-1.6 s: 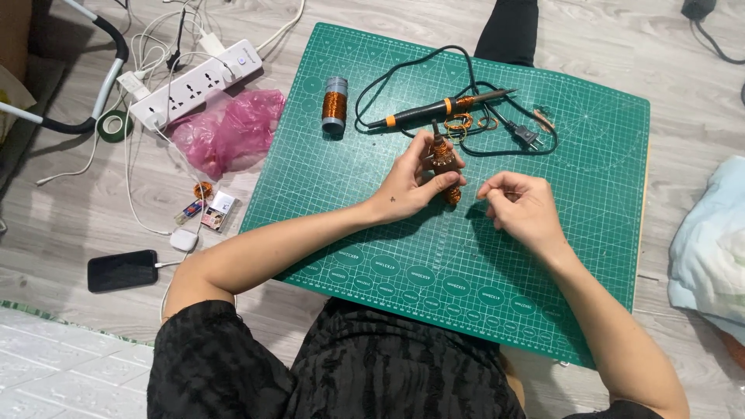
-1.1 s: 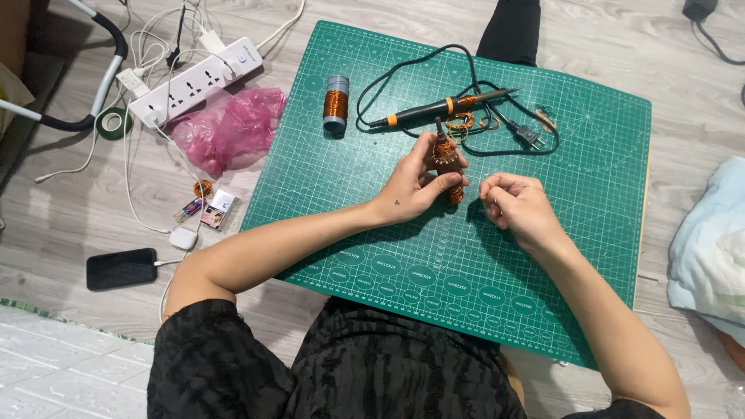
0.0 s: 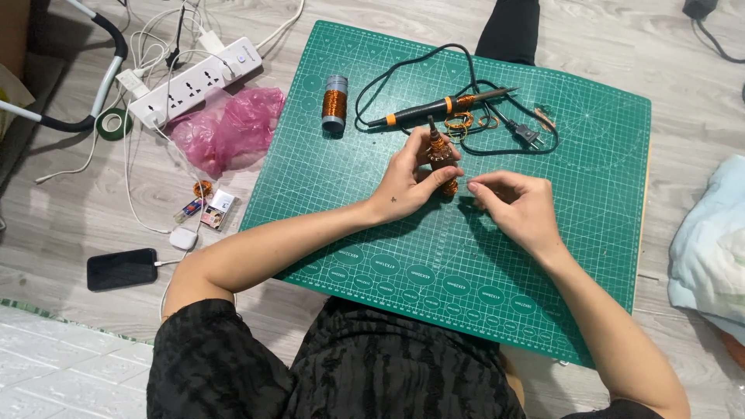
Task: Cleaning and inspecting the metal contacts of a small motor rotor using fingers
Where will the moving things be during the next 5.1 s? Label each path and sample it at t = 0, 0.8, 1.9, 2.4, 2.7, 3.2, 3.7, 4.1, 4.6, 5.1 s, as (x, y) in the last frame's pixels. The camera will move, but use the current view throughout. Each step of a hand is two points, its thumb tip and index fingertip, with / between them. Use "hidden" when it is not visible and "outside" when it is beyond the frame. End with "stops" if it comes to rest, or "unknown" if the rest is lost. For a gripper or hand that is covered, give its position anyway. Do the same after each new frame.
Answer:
small motor rotor with copper windings: (442, 162) (447, 168) (450, 182) (448, 177) (431, 151) (425, 139) (436, 156) (437, 161) stops
left hand: (454, 166)/(449, 140) (461, 177)/(458, 149) (464, 193)/(465, 166) (465, 185)/(460, 158) (445, 153)/(428, 131) (424, 123)/(421, 115) (447, 158)/(440, 134) (449, 163)/(441, 137) stops
right hand: (475, 188)/(470, 182) (468, 191)/(463, 186) (468, 203)/(466, 200) (469, 205)/(455, 207) (456, 219)/(437, 218) (514, 174)/(492, 169) (562, 146)/(572, 135) (618, 141)/(642, 103) (544, 149)/(600, 101) (549, 159)/(561, 171)

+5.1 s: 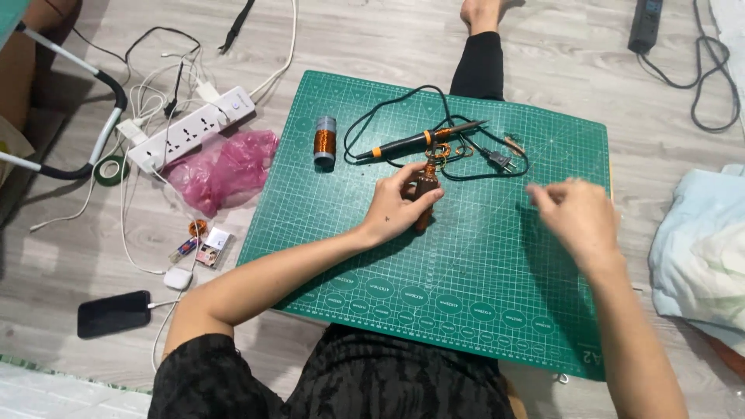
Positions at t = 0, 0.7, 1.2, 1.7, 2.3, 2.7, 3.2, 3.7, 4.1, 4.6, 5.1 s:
small motor rotor with copper windings: (425, 191) (436, 199) (441, 206) (439, 207) (439, 205) (439, 203) (438, 201) (437, 205) (445, 238) stops
left hand: (439, 196)/(432, 163) (455, 208)/(454, 168) (458, 211)/(460, 178) (458, 212)/(457, 181) (457, 213)/(456, 183) (458, 213)/(459, 176) (456, 209)/(455, 178) (454, 213)/(459, 181) (458, 249)/(475, 224) (455, 259)/(481, 239) (454, 260)/(475, 209)
right hand: (530, 188)/(542, 200) (460, 211)/(457, 201) (463, 212)/(462, 195) (471, 214)/(462, 191) (476, 212)/(462, 187) (478, 211)/(460, 190) (478, 211)/(454, 196) (489, 212)/(460, 201) (472, 214)/(473, 205) (477, 211)/(479, 211) (481, 206)/(496, 205)

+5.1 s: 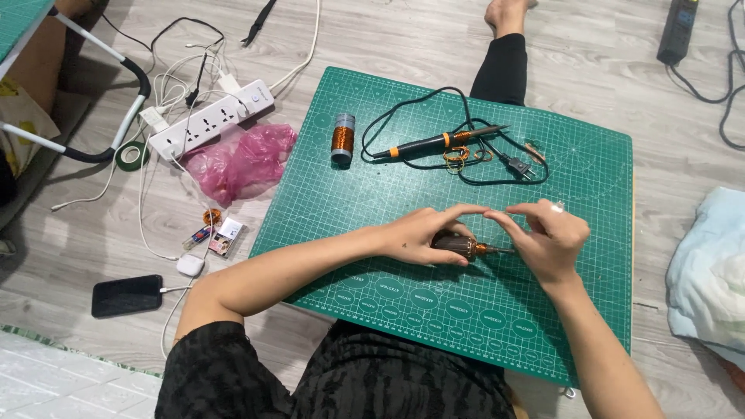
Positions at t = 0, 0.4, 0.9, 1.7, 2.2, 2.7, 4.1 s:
small motor rotor with copper windings: (454, 243) (454, 239) (438, 196) (451, 242) (453, 229) (444, 206) (453, 234)
left hand: (464, 263)/(487, 212) (467, 256)/(476, 234) (449, 194)/(451, 182) (464, 259)/(481, 237) (469, 241)/(476, 223) (460, 206)/(465, 190) (470, 245)/(478, 233)
right hand: (493, 209)/(508, 209) (496, 206)/(505, 210) (494, 212)/(481, 206) (486, 211)/(494, 212) (496, 207)/(501, 214) (494, 220)/(481, 212) (497, 228)/(499, 231)

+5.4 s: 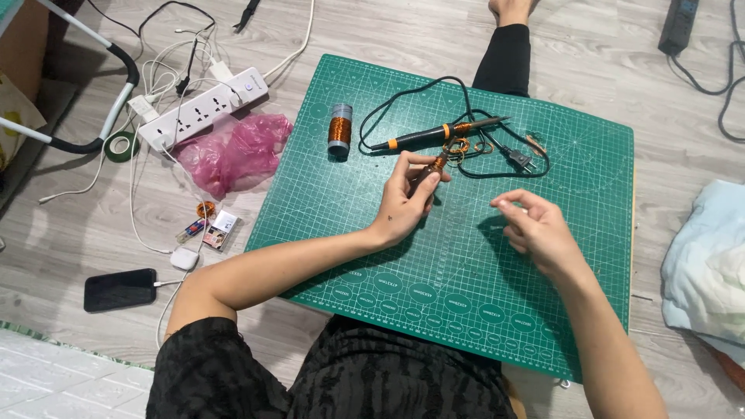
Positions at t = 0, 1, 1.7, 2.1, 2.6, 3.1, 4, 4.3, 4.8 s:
small motor rotor with copper windings: (424, 183) (451, 246) (452, 243) (451, 241) (447, 210) (443, 210) (447, 241) (450, 237) (437, 191)
left hand: (431, 173)/(434, 161) (466, 259)/(480, 227) (469, 257)/(475, 243) (469, 254)/(473, 239) (463, 206)/(465, 198) (460, 203)/(463, 194) (466, 252)/(481, 239) (468, 247)/(477, 235) (449, 186)/(454, 178)
right hand: (502, 202)/(493, 201) (494, 196)/(511, 209) (493, 197)/(510, 214) (496, 198)/(513, 210) (504, 200)/(510, 210) (493, 215)/(478, 212) (483, 222)/(493, 223) (487, 219)/(507, 224) (482, 218)/(475, 210)

